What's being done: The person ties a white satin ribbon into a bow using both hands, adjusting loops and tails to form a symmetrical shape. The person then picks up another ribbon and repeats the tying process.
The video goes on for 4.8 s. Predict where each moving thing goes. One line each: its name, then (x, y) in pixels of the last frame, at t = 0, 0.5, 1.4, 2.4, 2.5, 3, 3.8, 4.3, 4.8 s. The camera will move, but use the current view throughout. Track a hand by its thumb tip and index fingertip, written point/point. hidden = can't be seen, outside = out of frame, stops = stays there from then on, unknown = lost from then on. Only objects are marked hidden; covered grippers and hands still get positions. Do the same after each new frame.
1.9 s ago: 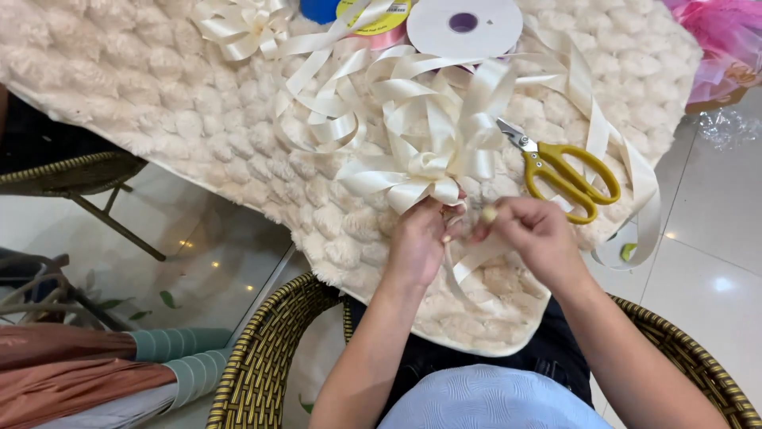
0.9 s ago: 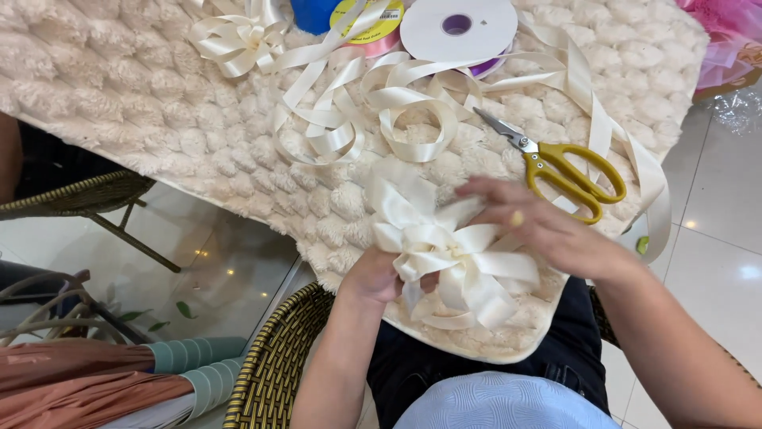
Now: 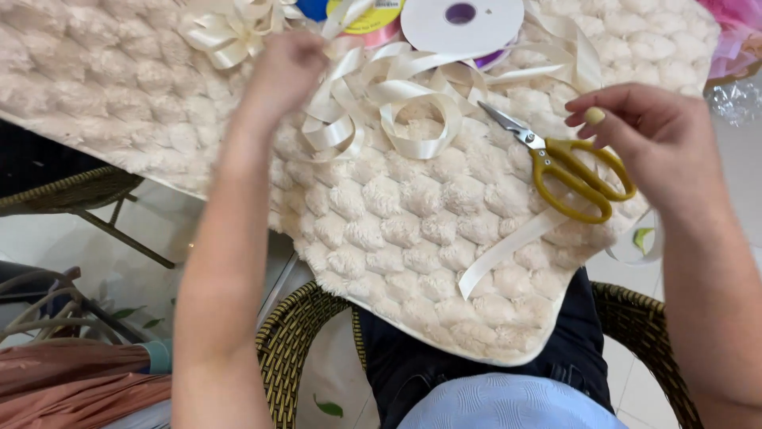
yellow-handled scissors: (566, 167) (582, 149) (517, 132) stops
long white satin ribbon: (524, 238) (560, 210) (424, 188) (518, 245) (515, 235) (496, 211) (400, 232) (400, 186) (378, 225)
left hand: (320, 58)/(336, 52) (544, 233)/(527, 227) (387, 178)/(383, 171) (526, 267)/(517, 227) (478, 230)/(485, 216) (497, 237)/(488, 216) (324, 168)/(317, 163) (384, 161)/(377, 160) (310, 164)/(303, 161)
right hand: (593, 122)/(572, 112) (606, 165)/(619, 162) (500, 142)/(483, 137) (539, 244)/(523, 242) (555, 242)/(539, 238) (507, 218)/(503, 202) (539, 378)/(521, 306) (428, 256)/(430, 178) (641, 284)/(615, 267)

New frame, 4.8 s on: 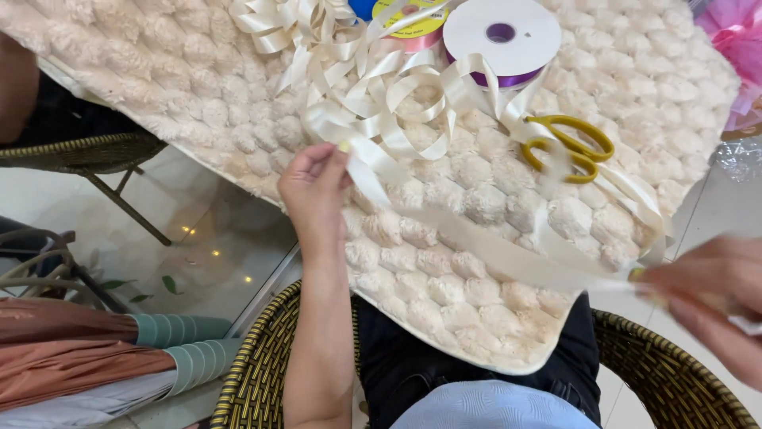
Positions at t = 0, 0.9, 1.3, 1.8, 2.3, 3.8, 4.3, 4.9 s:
long white satin ribbon: (411, 214) (505, 197) (496, 182) (504, 190) (508, 198) (507, 178) (502, 176) (499, 195)
left hand: (345, 150)/(338, 147) (503, 185)/(501, 173) (486, 180)/(481, 172) (490, 188)/(481, 180) (494, 200)/(484, 189) (500, 181)/(486, 173) (490, 180)/(476, 173) (503, 197)/(491, 182)
right hand: (662, 300)/(638, 281) (529, 151)/(538, 173) (553, 109)/(550, 108) (559, 37)/(565, 68) outside/(683, 5) (497, 167)/(507, 163) (510, 156)/(521, 150) (496, 192)/(503, 181)

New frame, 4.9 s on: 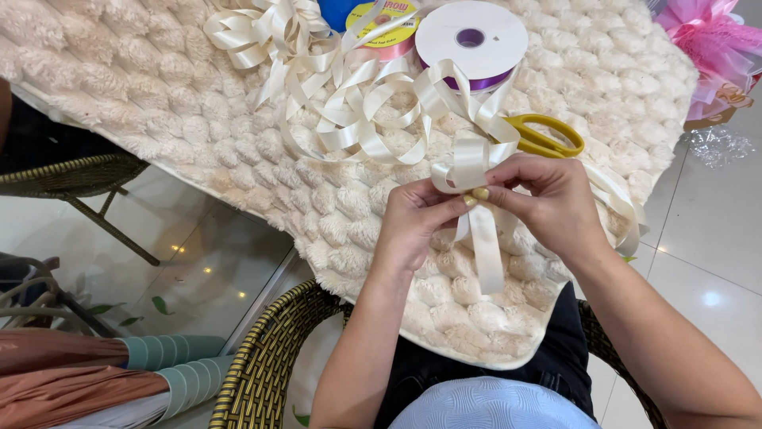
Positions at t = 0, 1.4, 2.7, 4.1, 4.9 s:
long white satin ribbon: (476, 197) (406, 163) (471, 193) (471, 218) (479, 215)
left hand: (480, 198)/(468, 184) (396, 158)/(395, 158) (463, 196)/(458, 172) (468, 222)/(458, 207) (473, 219)/(465, 197)
right hand: (473, 194)/(478, 183) (558, 274)/(551, 260) (490, 173)/(482, 162) (462, 245)/(454, 241) (467, 269)/(469, 175)

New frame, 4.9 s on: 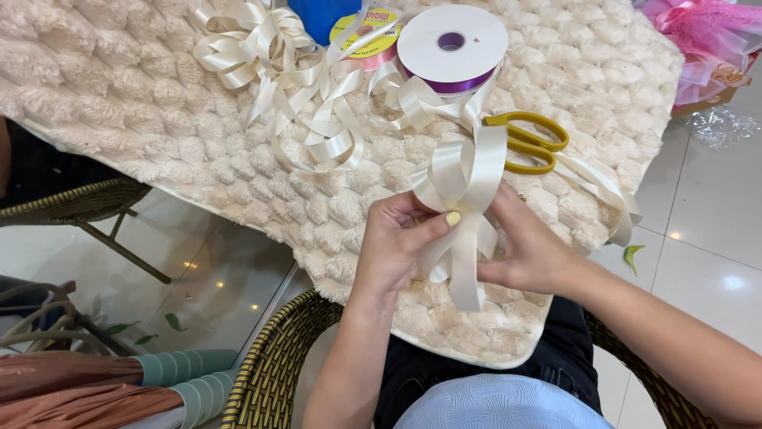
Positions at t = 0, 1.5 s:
long white satin ribbon: (466, 217) (444, 189)
left hand: (459, 221)/(450, 201) (439, 188)/(426, 170)
right hand: (458, 271)/(454, 178) (476, 222)/(447, 213)

